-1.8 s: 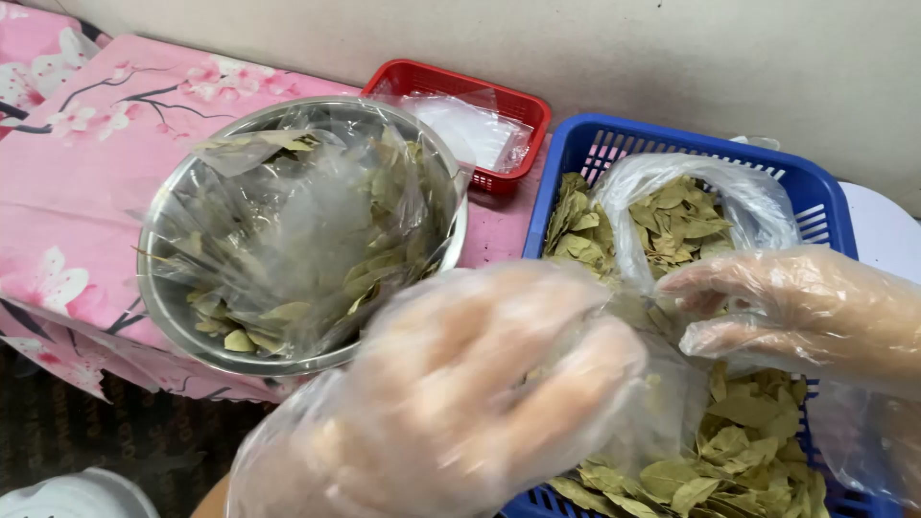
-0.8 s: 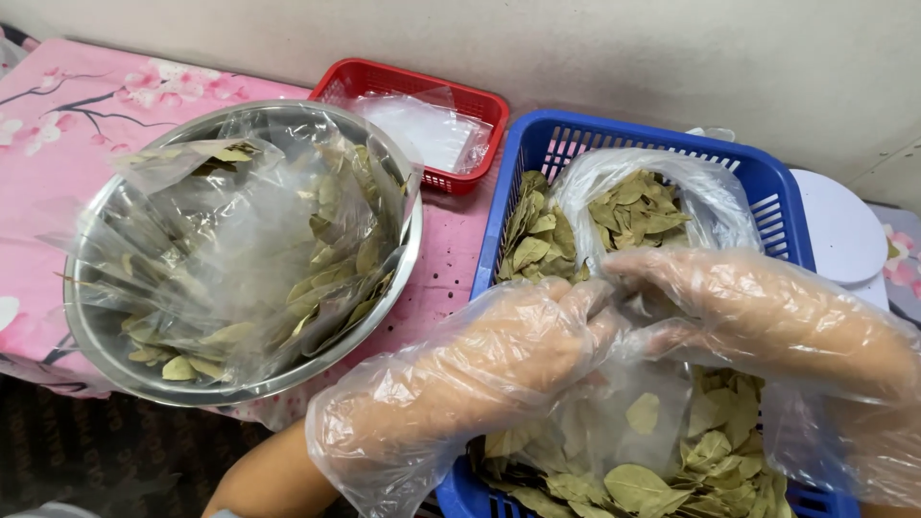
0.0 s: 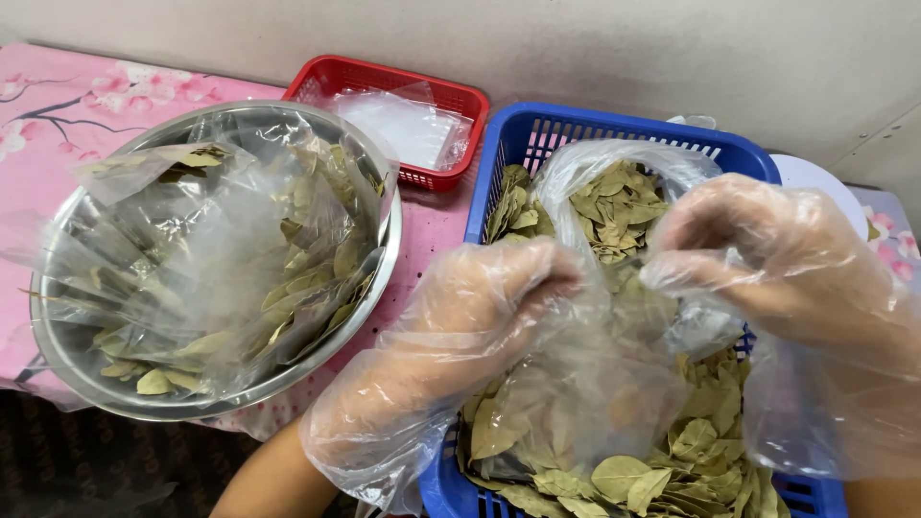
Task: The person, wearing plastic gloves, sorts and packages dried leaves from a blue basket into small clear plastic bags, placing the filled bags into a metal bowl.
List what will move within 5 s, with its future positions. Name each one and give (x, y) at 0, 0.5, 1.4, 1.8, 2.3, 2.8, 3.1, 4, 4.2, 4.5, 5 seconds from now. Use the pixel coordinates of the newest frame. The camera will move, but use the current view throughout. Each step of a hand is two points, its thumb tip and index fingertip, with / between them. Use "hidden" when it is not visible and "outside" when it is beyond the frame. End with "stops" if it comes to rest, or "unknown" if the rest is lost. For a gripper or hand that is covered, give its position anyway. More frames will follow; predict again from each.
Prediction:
small clear plastic bag: (619, 309) (635, 271) (639, 332) (631, 357) (603, 398) (594, 396) (584, 392) (601, 377) (607, 361) (616, 353) (613, 330)
left hand: (563, 296)/(577, 289) (570, 284)/(560, 284) (666, 343)/(669, 244) (667, 345)/(616, 312) (660, 344)/(644, 318) (630, 362)/(615, 342) (628, 342)/(597, 316) (605, 330)/(617, 333) (580, 320)/(604, 332) (586, 316)/(607, 332) (568, 290)/(598, 300)
right hand: (657, 266)/(663, 262) (713, 200)/(724, 228) (670, 320)/(702, 344) (687, 372)/(781, 292) (686, 388)/(708, 355) (682, 395)/(658, 338) (658, 391)/(666, 376) (640, 327)/(620, 271) (669, 305)/(647, 252) (669, 284)/(659, 276) (712, 215)/(720, 208)

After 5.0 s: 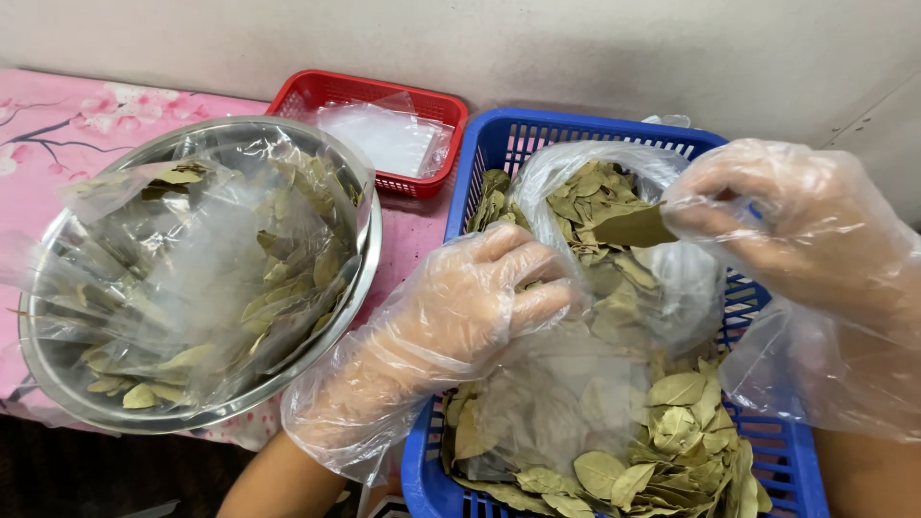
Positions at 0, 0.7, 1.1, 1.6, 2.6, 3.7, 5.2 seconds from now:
small clear plastic bag: (583, 328) (589, 337) (592, 337) (593, 327) (585, 312) (605, 328) (581, 302)
dried bay leaf: (633, 227) (633, 281) (652, 317) (618, 306) (603, 312) (622, 340) hidden
left hand: (539, 291)/(567, 300) (564, 285)/(571, 307) (577, 296)/(577, 317) (570, 282)/(572, 284) (557, 266)/(553, 266) (574, 289)/(578, 303) (555, 262)/(559, 256)
right hand: (674, 213)/(681, 206) (684, 266)/(673, 243) (698, 300)/(678, 267) (662, 280)/(653, 267) outside/(615, 443) (641, 280)/(643, 253) (670, 487)/(666, 458)

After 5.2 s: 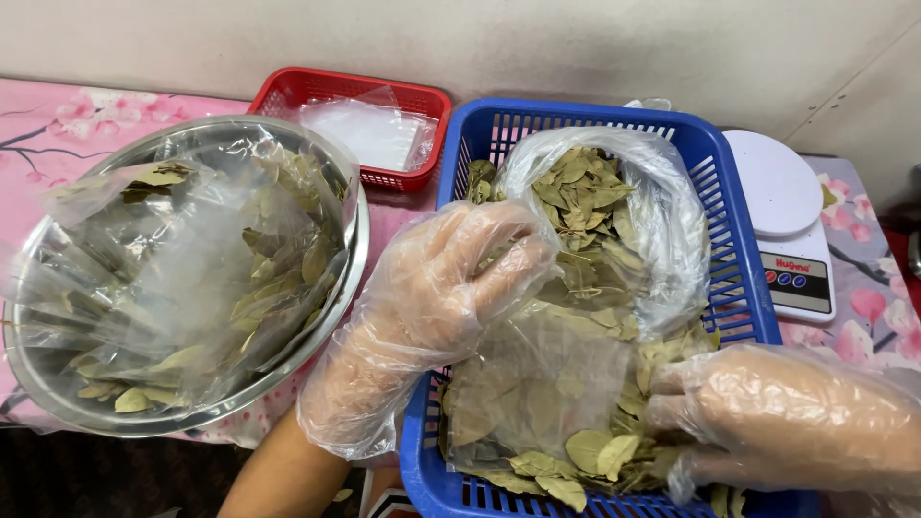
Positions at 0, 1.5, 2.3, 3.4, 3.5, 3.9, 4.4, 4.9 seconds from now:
small clear plastic bag: (568, 288) (584, 298) (587, 298) (554, 279) (554, 280) (564, 283) (578, 294) (579, 296)
left hand: (541, 250)/(544, 244) (542, 267)/(557, 263) (550, 265)/(556, 260) (523, 236)/(527, 224) (520, 235)/(526, 226) (528, 243)/(531, 234) (551, 270)/(549, 256) (543, 260)/(553, 264)
right hand: (665, 466)/(660, 438) (626, 257)/(610, 239) (625, 250)/(624, 229) (646, 466)/(614, 433) (658, 443)/(626, 416) (637, 381)/(626, 382) (657, 263)/(635, 248) (635, 254)/(655, 231)

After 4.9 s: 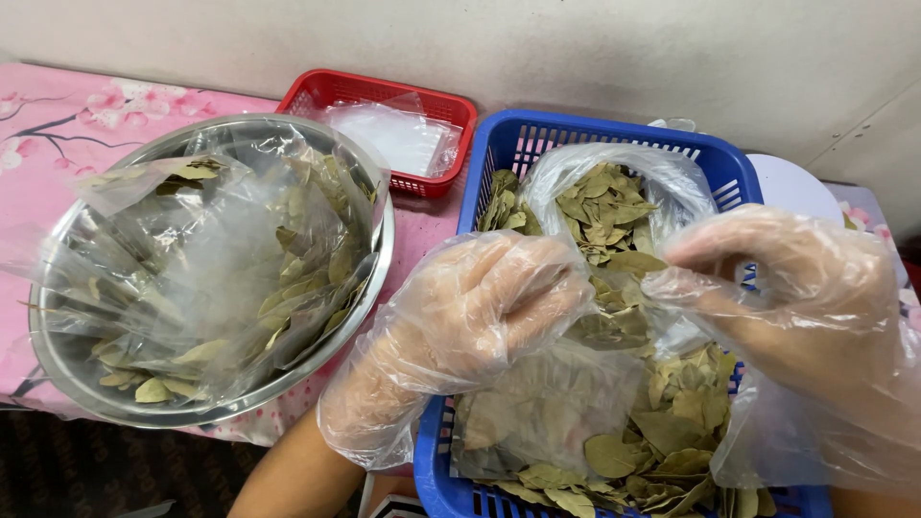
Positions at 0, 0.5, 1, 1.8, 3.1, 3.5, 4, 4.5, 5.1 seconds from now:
small clear plastic bag: (602, 317) (595, 301) (573, 300) (580, 299) (603, 305) (600, 303) (576, 318) (559, 331) (606, 284)
dried bay leaf: (636, 266) (610, 276) hidden hidden hidden hidden hidden hidden hidden
few dried bay leaves: hidden hidden hidden hidden (639, 248) (619, 280) hidden hidden hidden
left hand: (566, 277)/(577, 282) (568, 260)/(569, 251) (549, 259)/(549, 242) (554, 264)/(557, 251) (577, 286)/(575, 270) (572, 277)/(573, 266) (558, 258)/(565, 246) (546, 246)/(540, 229) (585, 312)/(579, 266)
right hand: (656, 275)/(677, 254) (726, 310)/(721, 305) (689, 461)/(641, 383) (676, 435)/(695, 434) (640, 262)/(635, 227) (635, 243)/(635, 253) (614, 276)/(609, 281) (617, 326)/(598, 311) (637, 250)/(650, 151)

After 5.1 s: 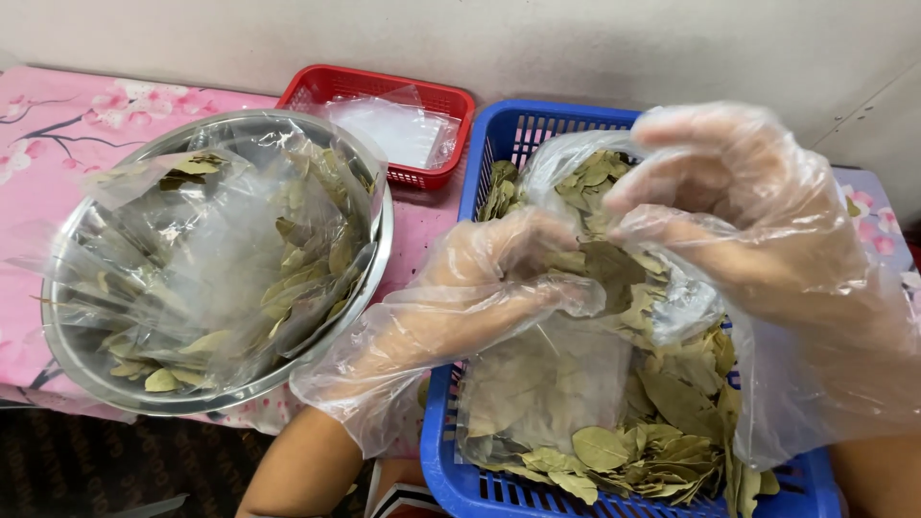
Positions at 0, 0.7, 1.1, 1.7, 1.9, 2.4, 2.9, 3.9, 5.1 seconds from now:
small clear plastic bag: (602, 270) (569, 297) (551, 330) (148, 234) (103, 205) (239, 231) (147, 255) hidden hidden
small clear plastic bag: hidden hidden hidden hidden hidden hidden hidden (549, 386) (579, 288)
left hand: (581, 299)/(575, 254) (571, 265)/(565, 261) (546, 306)/(534, 303) (141, 303)/(108, 302) (21, 200)/outside (241, 256)/(236, 254) (196, 339)/(86, 315) (532, 370)/(521, 356) (556, 239)/(542, 266)
right hand: (631, 236)/(642, 135) (595, 282)/(593, 289) (616, 303)/(597, 287) (624, 314)/(602, 288) (631, 310)/(606, 285) (629, 321)/(607, 294) (625, 328)/(596, 287) (651, 365)/(658, 282) (643, 275)/(622, 269)

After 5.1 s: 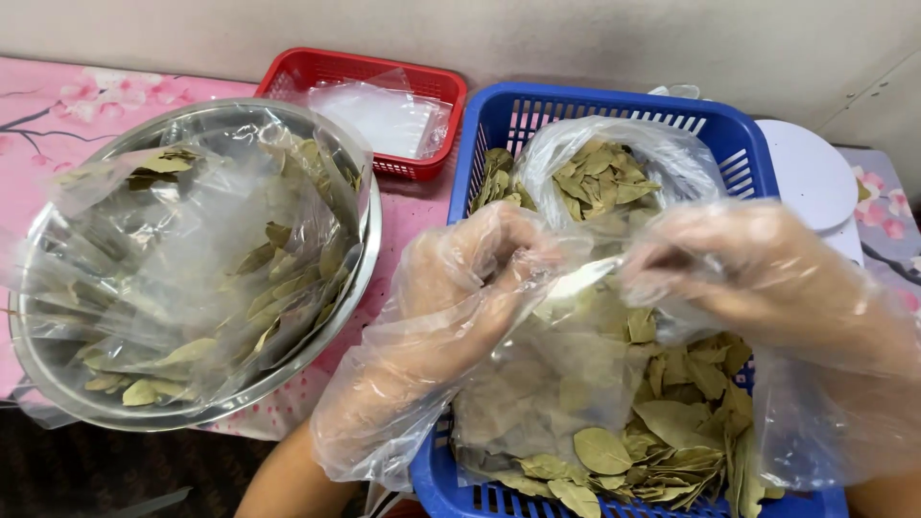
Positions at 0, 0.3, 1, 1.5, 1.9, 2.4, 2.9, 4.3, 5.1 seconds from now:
small clear plastic bag: (583, 295) (614, 251) (635, 351) (618, 385) (595, 416) (611, 391) (602, 394) (567, 341) (560, 354)
bunch of dried bay leaves: hidden hidden hidden hidden hidden hidden hidden (640, 406) (757, 319)
left hand: (559, 248)/(543, 275) (563, 265)/(555, 288) (666, 343)/(651, 231) (618, 320)/(602, 314) (626, 319)/(634, 307) (620, 350)/(613, 291) (595, 364)/(600, 342) (571, 276)/(571, 307) (578, 307)/(568, 307)
right hand: (650, 278)/(628, 271) (674, 241)/(675, 214) (659, 317)/(684, 287) (668, 384)/(704, 315) (653, 399)/(626, 313) (698, 379)/(693, 341) (659, 348)/(661, 313) (646, 450)/(654, 424) (770, 330)/(750, 310)

